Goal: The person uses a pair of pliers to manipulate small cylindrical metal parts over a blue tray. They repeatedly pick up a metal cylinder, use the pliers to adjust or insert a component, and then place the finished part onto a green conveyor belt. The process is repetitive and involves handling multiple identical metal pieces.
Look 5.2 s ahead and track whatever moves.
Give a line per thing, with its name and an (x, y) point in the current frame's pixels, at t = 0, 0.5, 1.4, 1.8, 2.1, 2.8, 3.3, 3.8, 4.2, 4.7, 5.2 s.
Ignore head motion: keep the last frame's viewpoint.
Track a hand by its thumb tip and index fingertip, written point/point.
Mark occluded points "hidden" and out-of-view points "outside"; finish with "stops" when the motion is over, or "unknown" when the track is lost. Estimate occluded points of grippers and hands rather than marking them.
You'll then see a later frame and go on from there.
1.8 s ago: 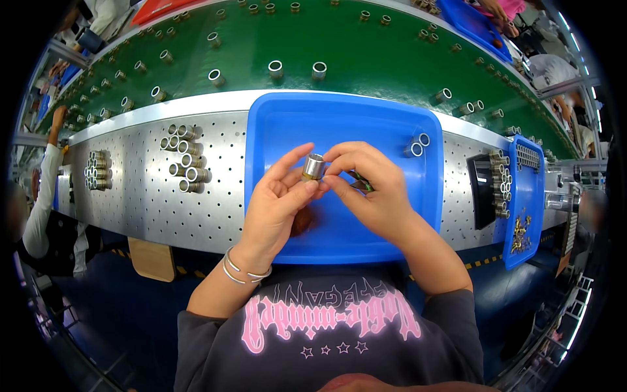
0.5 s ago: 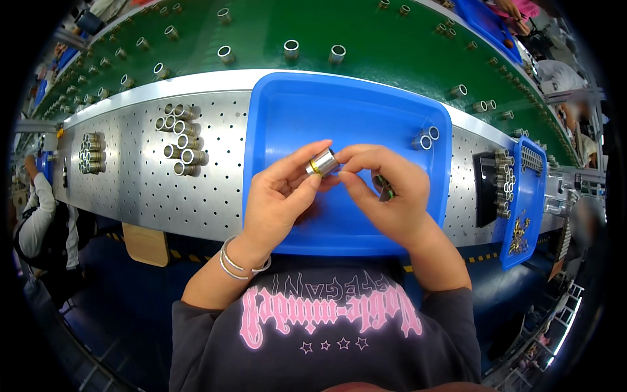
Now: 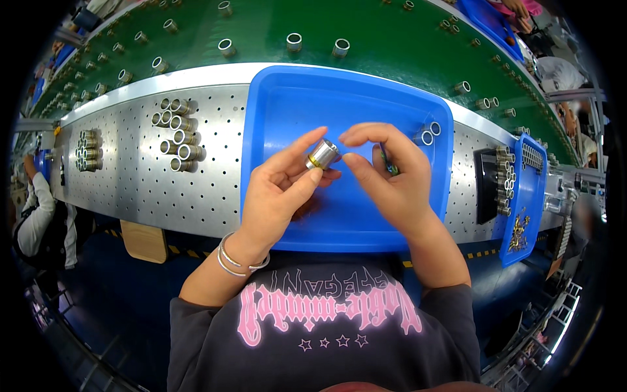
green-handled snips with black blades: (389, 163) (364, 170) (355, 164) (373, 153) (387, 141) (377, 152) (367, 158) (350, 157) (352, 158) (374, 175) (361, 159)
silver metal cylinder with brass base: (322, 155) (320, 144) (336, 142) (351, 159) (359, 143) (331, 156) (328, 154) (320, 139) (324, 139) (342, 150) (335, 153)
left hand: (318, 171)/(321, 132) (315, 162)/(310, 123) (324, 173)/(310, 128) (330, 181)/(327, 144) (303, 162)/(295, 135) (319, 169)/(330, 136) (322, 168)/(325, 133) (313, 157)/(309, 122) (315, 162)/(310, 125) (328, 174)/(321, 134) (314, 167)/(319, 136)
right hand: (349, 160)/(356, 145) (346, 179)/(349, 150) (342, 170)/(344, 155) (346, 161)/(348, 150) (357, 151)/(354, 146) (348, 165)/(343, 148) (341, 166)/(343, 143) (340, 162)/(345, 149) (341, 163)/(344, 151) (344, 190)/(342, 171) (342, 162)/(335, 146)

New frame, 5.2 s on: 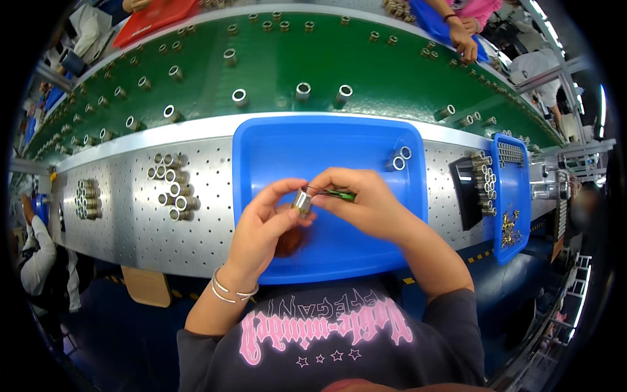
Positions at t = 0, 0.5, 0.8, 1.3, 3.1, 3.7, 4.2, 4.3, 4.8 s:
green-handled snips with black blades: (336, 194) (387, 73) (365, 127) (342, 152) (339, 155) stops
silver metal cylinder with brass base: (303, 202) (375, 70) (331, 42) stops
left hand: (295, 207)/(297, 179) (312, 196)/(321, 184) (320, 157)/(324, 153) (319, 162)/(320, 159) (315, 156)/(309, 174) stops
right hand: (319, 199)/(312, 186) (379, 72)/(383, 72) (345, 126)/(347, 129) (331, 159)/(328, 152) stops

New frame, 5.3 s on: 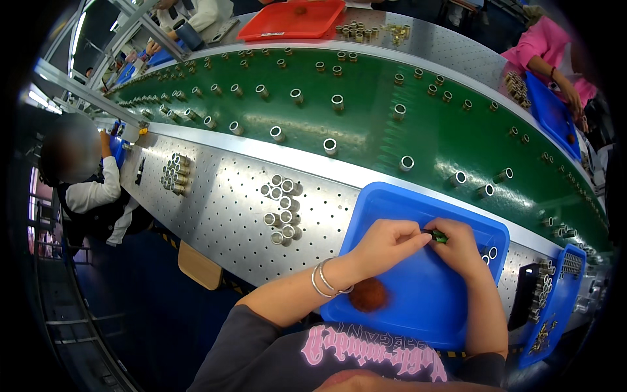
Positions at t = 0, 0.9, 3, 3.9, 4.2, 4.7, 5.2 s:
left hand: (425, 238)/(410, 251) (425, 239)/(409, 255) (424, 230)/(401, 249) (426, 232)/(399, 248) (424, 234)/(399, 250) (423, 230)/(398, 248) (423, 234)/(399, 255)

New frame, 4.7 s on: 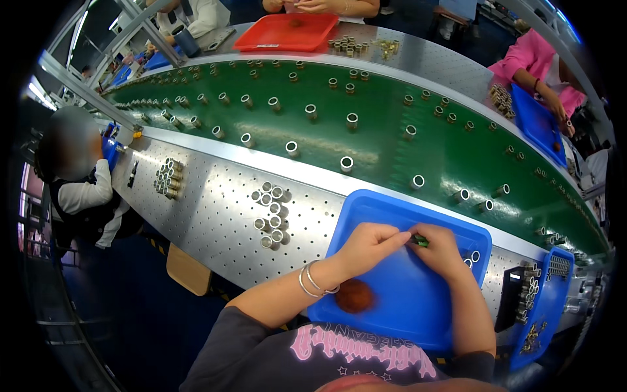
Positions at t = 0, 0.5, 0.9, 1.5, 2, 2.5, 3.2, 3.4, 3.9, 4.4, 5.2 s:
green-handled snips with black blades: (418, 240) (414, 240) (421, 241) (421, 241) (422, 239) (436, 240) (435, 142) (438, 145) (445, 241) (478, 236) (434, 252)
silver metal cylinder with brass base: (410, 131) (410, 131) (410, 131) (410, 131) (410, 131) (410, 131) (425, 140) (421, 142) (427, 249) (418, 227) (405, 245)
left hand: (406, 235)/(383, 252) (407, 239)/(384, 259) (406, 233)/(384, 255) (409, 235)/(387, 254) (408, 234)/(383, 252) (405, 234)/(387, 251) (415, 239)/(394, 254) (409, 232)/(403, 241) (410, 247)/(420, 223) (409, 232)/(415, 200) (410, 248)/(421, 228)
right hand: (414, 244)/(411, 235) (412, 245)/(411, 236) (414, 244)/(412, 237) (415, 244)/(414, 238) (416, 244)/(411, 233) (422, 236)/(418, 231) (432, 142)/(434, 135) (430, 144)/(431, 140) (428, 241)/(424, 235) (452, 235)/(446, 229) (413, 246)/(414, 241)

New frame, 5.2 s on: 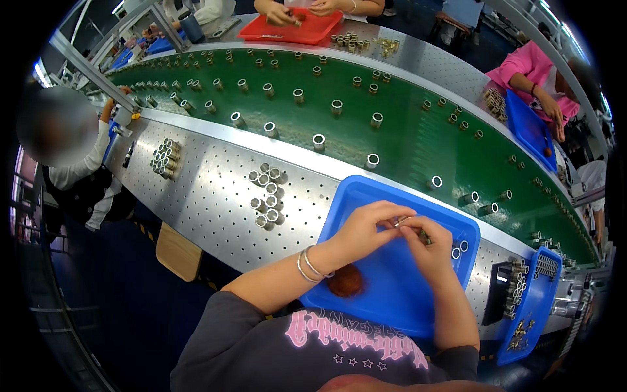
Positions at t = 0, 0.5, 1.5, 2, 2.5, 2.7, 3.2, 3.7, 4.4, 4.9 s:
green-handled snips with black blades: (423, 236) (429, 233) (418, 238) (425, 236) (432, 221) (438, 220) (444, 220) (447, 222) (456, 221) (478, 219)
silver metal cylinder with brass base: (397, 222) (401, 211) (392, 198) (387, 194) (401, 225) (399, 220) (396, 211) (396, 210) (404, 222) (401, 218)
left hand: (400, 232)/(411, 213) (398, 222)/(406, 199) (388, 207)/(392, 184) (382, 198)/(386, 179) (394, 230)/(403, 200) (395, 229)/(403, 201) (391, 214)/(398, 195) (391, 213)/(399, 194) (397, 233)/(406, 207) (397, 227)/(403, 203)
right hand: (403, 230)/(404, 225) (408, 230)/(408, 229) (397, 237)/(397, 234) (406, 231)/(405, 228) (412, 222)/(413, 206) (416, 218)/(416, 218) (421, 214)/(419, 216) (423, 215)/(421, 215) (432, 216)/(427, 218) (465, 207)/(457, 210)

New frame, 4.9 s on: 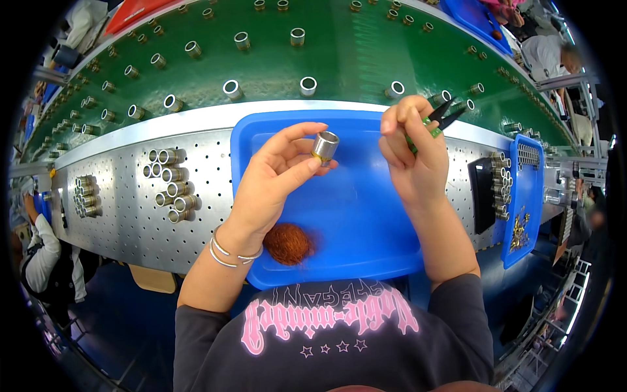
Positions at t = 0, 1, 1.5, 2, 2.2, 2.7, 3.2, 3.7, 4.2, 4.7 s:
green-handled snips with black blades: (437, 121) (460, 145) (347, 146) (350, 153) (349, 153) (357, 150) (357, 155) (359, 149) (362, 148) (360, 153)
silver metal cylinder with brass base: (324, 147) (328, 155) (303, 130) (310, 135) (308, 136) (305, 134) (316, 139) (306, 132) (311, 137) (312, 138)
left hand: (320, 162)/(322, 126) (321, 170)/(325, 133) (302, 145)/(299, 111) (309, 154)/(303, 117) (310, 156)/(302, 117) (304, 150)/(304, 116) (319, 157)/(316, 121) (304, 145)/(302, 114) (304, 143)/(307, 116) (311, 153)/(312, 118)
right hand: (412, 108)/(401, 115) (432, 142)/(411, 144) (337, 155)/(337, 130) (338, 159)/(336, 142) (337, 158)/(336, 143) (330, 166)/(336, 143) (331, 159)/(340, 152) (334, 150)/(339, 144) (338, 152)/(341, 139) (339, 157)/(339, 140)

